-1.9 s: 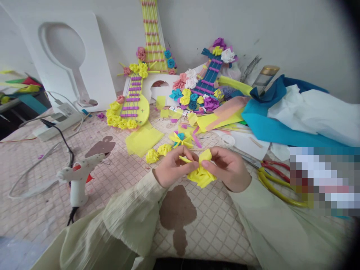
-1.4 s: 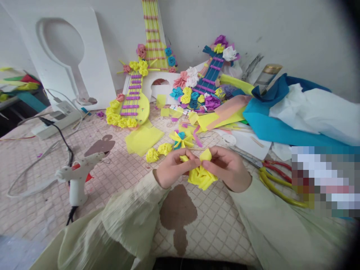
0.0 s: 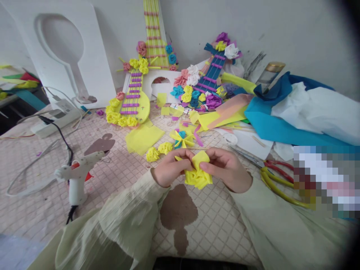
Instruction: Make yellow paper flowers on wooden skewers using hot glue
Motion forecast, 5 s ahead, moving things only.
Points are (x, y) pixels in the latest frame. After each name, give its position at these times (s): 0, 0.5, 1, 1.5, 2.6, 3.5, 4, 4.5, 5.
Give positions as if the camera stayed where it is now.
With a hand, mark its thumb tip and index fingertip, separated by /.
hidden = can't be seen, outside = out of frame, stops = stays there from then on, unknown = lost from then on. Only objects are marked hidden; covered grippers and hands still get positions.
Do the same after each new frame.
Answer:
yellow paper flower in progress: (199, 173) (198, 173) (196, 166) (197, 165) (198, 168) (199, 166) (199, 166) (197, 163) (197, 162)
left hand: (194, 169)/(194, 163) (206, 170)/(202, 167) (202, 170)/(200, 161) (201, 164)/(196, 159) (200, 162)/(200, 158) (195, 161)/(197, 159) (200, 165)/(201, 158) (198, 156)/(193, 154) (197, 156)/(191, 154)
right hand: (200, 166)/(203, 164) (199, 168)/(203, 165) (202, 166)/(201, 163) (203, 162)/(203, 160) (201, 163)/(201, 166) (201, 166)/(203, 170) (201, 165)/(203, 169) (202, 165)/(197, 159) (199, 166)/(199, 161)

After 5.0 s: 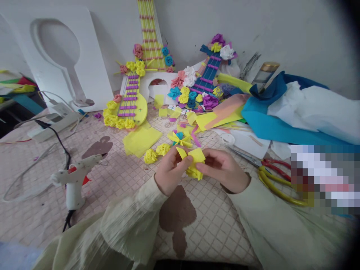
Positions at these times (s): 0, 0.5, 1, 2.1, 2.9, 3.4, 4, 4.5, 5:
yellow paper flower in progress: (193, 164) (195, 166) (195, 165) (191, 166) (194, 174) stops
left hand: (194, 157)/(188, 156) (193, 168)/(192, 165) (197, 164)/(195, 167) (192, 160)/(192, 158) (195, 165)/(199, 163) (196, 163)/(199, 162) (194, 164)/(197, 156) (193, 167)/(198, 162) (192, 167)/(197, 164)
right hand: (196, 167)/(196, 162) (195, 168)/(197, 163) (196, 167)/(196, 164) (209, 159)/(205, 162) (206, 161)/(195, 163) (207, 161)/(196, 165) (199, 165)/(199, 169) stops

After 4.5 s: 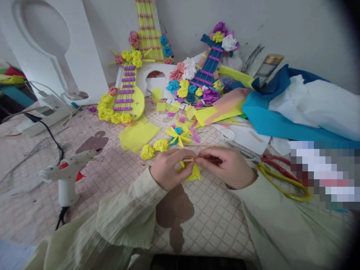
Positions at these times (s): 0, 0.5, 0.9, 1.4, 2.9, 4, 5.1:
yellow paper flower in progress: (193, 171) (194, 172) (194, 171) (193, 166) (193, 162) (189, 163) (193, 161)
left hand: (192, 163)/(197, 158) (191, 163)/(195, 160) (192, 162)/(196, 159) (190, 161)/(194, 154) (190, 158)/(189, 151) (188, 152)/(188, 155) (196, 159)/(192, 159)
right hand: (197, 160)/(198, 163) (197, 161)/(199, 166) (198, 160)/(197, 156) (199, 159)/(196, 153) (202, 157)/(196, 158) (199, 162)/(196, 164) (203, 157)/(198, 156)

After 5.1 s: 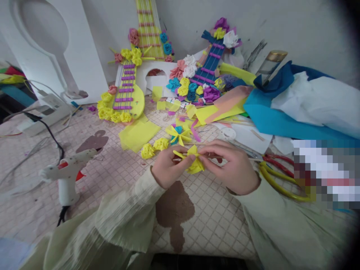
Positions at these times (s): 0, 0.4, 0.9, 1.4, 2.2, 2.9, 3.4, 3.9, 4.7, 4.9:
yellow paper flower in progress: (193, 160) (193, 160) (194, 158) (193, 158) (192, 159) (190, 161) (188, 165) stops
white hot glue gun: (67, 173) (67, 173) (67, 173) (67, 173) (67, 173) (67, 173) (67, 172) (140, 258) (169, 212) (170, 211)
thin wooden skewer: (217, 157) (217, 157) (217, 157) (217, 157) (216, 155) (213, 157) (211, 159) (213, 161) stops
left hand: (196, 158)/(192, 158) (194, 158)/(191, 158) (196, 159)/(194, 156) (191, 155)/(193, 156) (191, 151)/(189, 147) (52, 213)/(10, 212) (84, 177)/(79, 187) (159, 239)/(159, 228) (168, 211)/(170, 203) (169, 210)/(172, 203)
right hand: (203, 157)/(198, 156) (202, 158)/(198, 155) (204, 157)/(199, 155) (204, 156)/(197, 157) (202, 155)/(196, 155) (203, 156)/(198, 155) (200, 160)/(196, 159) (198, 162)/(194, 160) stops

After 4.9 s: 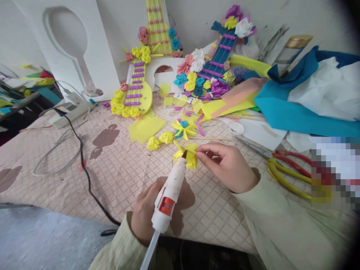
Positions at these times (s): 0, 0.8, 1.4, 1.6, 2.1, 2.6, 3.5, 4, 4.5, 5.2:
yellow paper flower in progress: (188, 156) (187, 155) (186, 155) (186, 155) (186, 155) (185, 155) (187, 154) (187, 154) (186, 155) (195, 147)
white hot glue gun: (170, 195) (174, 197) (177, 200) (177, 200) (177, 200) (177, 200) (143, 206) (80, 161) stops
thin wooden skewer: (214, 155) (214, 156) (214, 157) (214, 157) (214, 157) (213, 156) (215, 153) (214, 153) (214, 153) (221, 147)
left hand: (170, 196)/(172, 190) (172, 199)/(171, 198) (172, 200)/(172, 197) (172, 200)/(172, 199) (175, 200)/(173, 198) (172, 200)/(173, 196) (160, 201)/(158, 193) (96, 165)/(92, 176) unknown
right hand: (199, 155)/(195, 154) (198, 155)/(194, 155) (198, 155)/(194, 155) (199, 155)/(194, 154) (198, 156)/(194, 155) (198, 156)/(194, 155) (199, 152)/(196, 151) (199, 153)/(197, 151) (198, 155)/(196, 152) (204, 146)/(202, 145)

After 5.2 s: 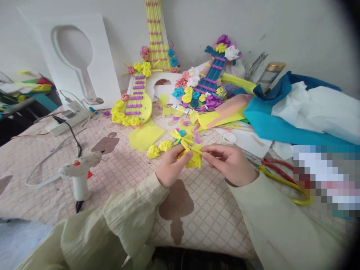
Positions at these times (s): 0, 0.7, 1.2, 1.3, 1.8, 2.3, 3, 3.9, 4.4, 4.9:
yellow paper flower in progress: (193, 156) (191, 159) (190, 161) (191, 161) (189, 161) (185, 158) (181, 154) stops
thin wooden skewer: (217, 156) (213, 158) (212, 160) (212, 161) (210, 162) (210, 159) (213, 159) stops
left hand: (193, 152)/(195, 154) (189, 154)/(191, 155) (190, 156)/(190, 157) (190, 156)/(190, 157) (193, 158)/(189, 158) (188, 153)/(185, 151) (183, 149)/(182, 148) (180, 151)/(181, 149) (181, 148)/(181, 147) (180, 147)/(181, 146)
right hand: (202, 155)/(199, 153) (201, 157)/(196, 155) (198, 163)/(198, 160) (198, 163)/(198, 160) (196, 164)/(197, 161) (198, 159)/(196, 158) (202, 158)/(200, 158) stops

